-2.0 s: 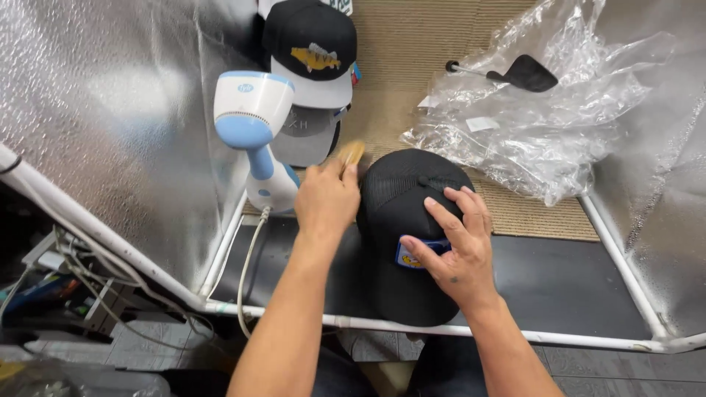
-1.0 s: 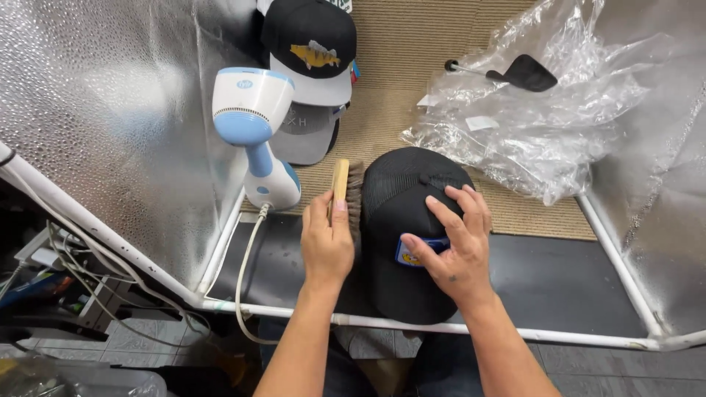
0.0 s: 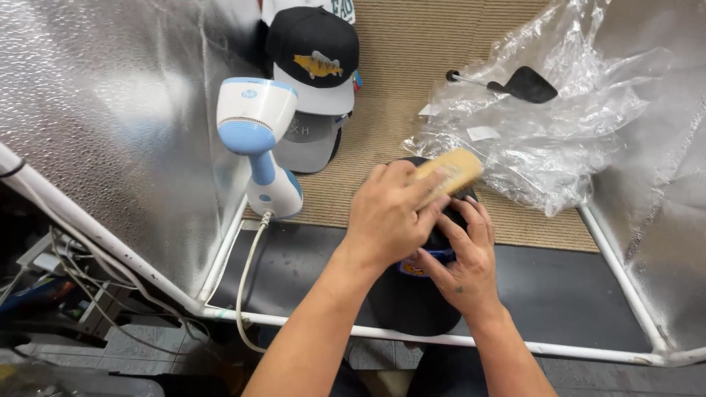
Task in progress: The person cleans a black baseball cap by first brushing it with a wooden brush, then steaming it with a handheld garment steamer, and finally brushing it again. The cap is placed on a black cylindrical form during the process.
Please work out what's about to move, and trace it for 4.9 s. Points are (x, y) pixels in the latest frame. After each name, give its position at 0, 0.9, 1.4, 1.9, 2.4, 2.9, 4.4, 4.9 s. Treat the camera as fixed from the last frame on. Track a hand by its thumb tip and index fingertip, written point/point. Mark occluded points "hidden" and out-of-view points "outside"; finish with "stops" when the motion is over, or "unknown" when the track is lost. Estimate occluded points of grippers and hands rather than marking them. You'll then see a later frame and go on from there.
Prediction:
wooden bristle brush: (441, 179) (397, 175) (377, 156) (443, 165) (416, 166) (393, 189) (503, 204) (401, 283)
left hand: (444, 198)/(442, 173) (399, 189)/(392, 176) (383, 169)/(369, 155) (452, 249)/(430, 218) (457, 248)/(429, 221) (456, 247)/(429, 221) (408, 169)/(413, 162) (404, 169)/(413, 162)
right hand: (410, 246)/(435, 213) (410, 246)/(435, 211) (440, 225)/(464, 191) (448, 190)/(459, 167) (422, 173)/(424, 161) (400, 199)/(395, 178) (504, 220)/(517, 199) (405, 308)/(402, 286)

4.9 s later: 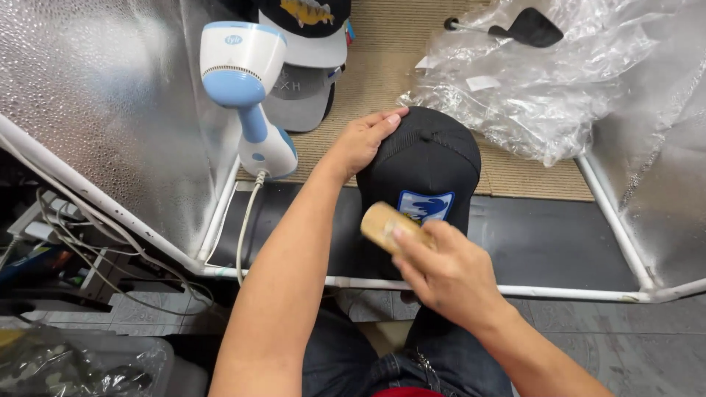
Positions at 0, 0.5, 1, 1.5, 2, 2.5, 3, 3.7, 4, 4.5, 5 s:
wooden bristle brush: (397, 233) (450, 246) (450, 244) (484, 227) (493, 235) (362, 268) (426, 237) (439, 176) (445, 156) (499, 154) (417, 166)
right hand: (401, 257)/(397, 235) (461, 270)/(456, 247) (465, 263)/(461, 247) (490, 245)/(494, 227) (502, 265)/(505, 243) (359, 285)/(364, 275) (442, 249)/(436, 237) (442, 204)/(437, 189) (444, 187)/(448, 161) (505, 144)/(503, 140) (416, 196)/(422, 165)

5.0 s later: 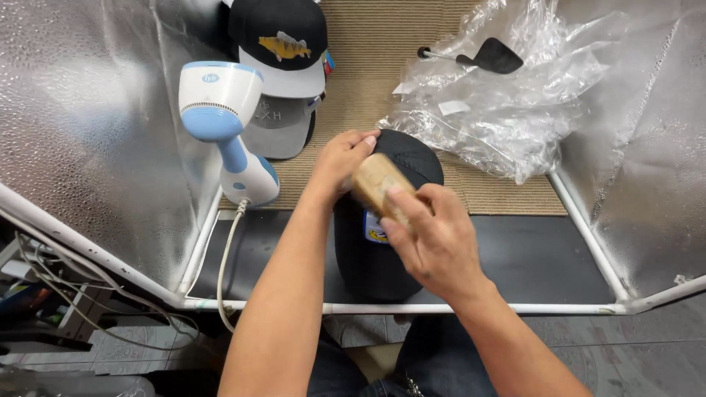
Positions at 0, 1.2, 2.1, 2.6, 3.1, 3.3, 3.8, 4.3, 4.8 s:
wooden bristle brush: (386, 192) (458, 201) (392, 218) (453, 173) (459, 200) (420, 173) (435, 134) (376, 134) (407, 126)
left hand: (376, 137)/(379, 134) (368, 138)/(372, 133) (370, 141)/(377, 134) (374, 138)/(376, 135) (369, 137)/(376, 133) (369, 140)/(377, 134) (360, 139)/(357, 131) (342, 139)/(351, 141) (341, 138)/(350, 145)
right hand: (387, 221)/(391, 191) (440, 229)/(493, 197) (398, 246)/(412, 202) (457, 173)/(464, 157) (462, 192)/(463, 186) (427, 184)/(431, 158) (436, 134)/(438, 137) (372, 133)/(377, 127) (431, 122)/(433, 128)

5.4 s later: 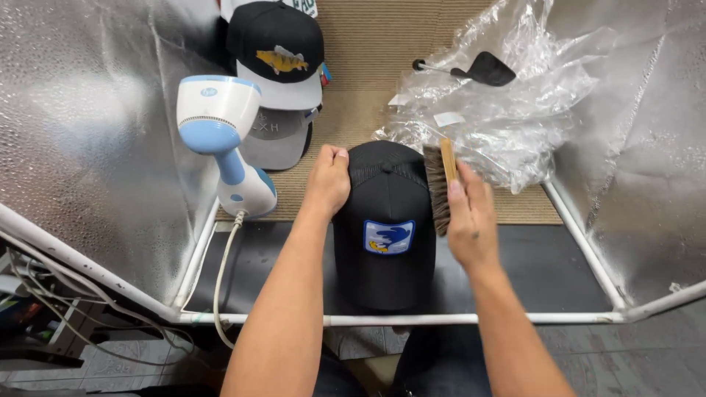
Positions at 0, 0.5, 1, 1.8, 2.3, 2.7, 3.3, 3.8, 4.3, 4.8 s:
wooden bristle brush: (442, 185) (466, 202) (394, 213) (344, 313) (457, 253) (406, 223) (441, 183) (377, 228) (414, 230) (423, 210)
left hand: (341, 152)/(347, 158) (346, 148)/(345, 156) (347, 149)/(344, 155) (348, 150)/(347, 155) (349, 153)/(346, 155) (353, 153)/(347, 156) (350, 151)/(345, 154) (351, 150)/(347, 153) (347, 146)/(345, 150) (418, 238)/(404, 192)
right hand: (460, 178)/(458, 161) (478, 196)/(481, 184) (401, 243)/(402, 215) (349, 333)/(358, 323) (468, 271)/(466, 244) (417, 244)/(426, 217) (442, 203)/(464, 174) (386, 262)/(389, 228) (415, 255)/(436, 219) (417, 240)/(420, 188)

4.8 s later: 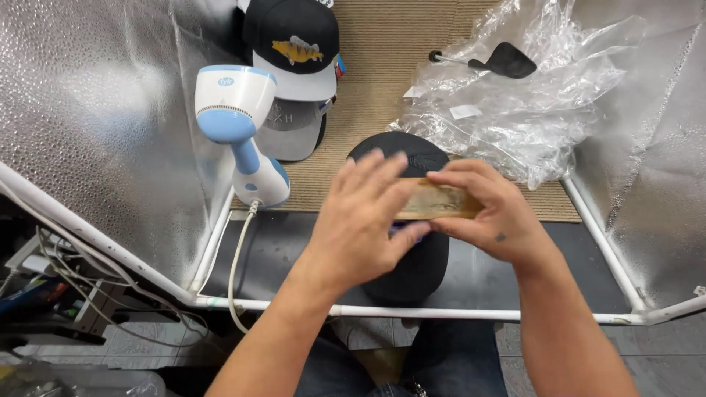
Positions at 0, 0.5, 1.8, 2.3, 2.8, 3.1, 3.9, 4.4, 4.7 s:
wooden bristle brush: (436, 201) (436, 202) (379, 258) (378, 259) (369, 254) (324, 232) (380, 178) (386, 144) (316, 171)
left hand: (429, 229)/(417, 182) (429, 236)/(421, 216) (362, 275)/(366, 242) (351, 279)/(360, 247) (341, 268)/(356, 240) (314, 255)/(309, 220) (382, 207)/(354, 170) (387, 156)/(363, 139) (320, 172)/(307, 180)
right hand: (428, 231)/(433, 179) (400, 143)/(390, 138) (385, 140)/(380, 134) (383, 141)/(380, 136) (385, 139)/(381, 134) (386, 139)/(381, 135) (397, 128)/(389, 129) (428, 100)/(411, 113) (424, 101)/(409, 114)

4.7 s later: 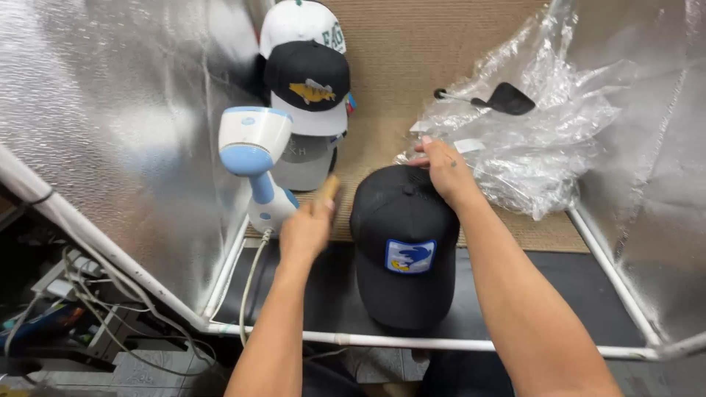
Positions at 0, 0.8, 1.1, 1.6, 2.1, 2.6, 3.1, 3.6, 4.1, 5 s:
black baseball cap with blue patch: (405, 243) (410, 243) (407, 243) (408, 209) (415, 197) (413, 196) (413, 196) (412, 199) (409, 194) (406, 192)
wooden bristle brush: (327, 201) (527, 225) (497, 233) (512, 236) stops
white and blue handheld garment steamer: (257, 171) (257, 171) (257, 171) (257, 171) (257, 171) (257, 171) (257, 171) (261, 169) (312, 151) (354, 103)
left hand: (331, 202)/(319, 210) (408, 214)/(376, 183) (402, 217)/(370, 185) (361, 200)/(343, 190) (394, 204)/(358, 197) (373, 202)/(362, 205) (365, 207)/(361, 206) (274, 170)/(243, 164) (340, 150)/(309, 128) (373, 115)/(375, 118)
right hand: (429, 138)/(416, 149) (503, 207)/(539, 178) (480, 230)/(496, 209) (450, 181)/(458, 170) (452, 145)/(445, 146) (439, 154)/(439, 143) (438, 153)/(434, 143) (446, 154)/(444, 152) (429, 157)/(435, 147) (440, 150)/(434, 148)

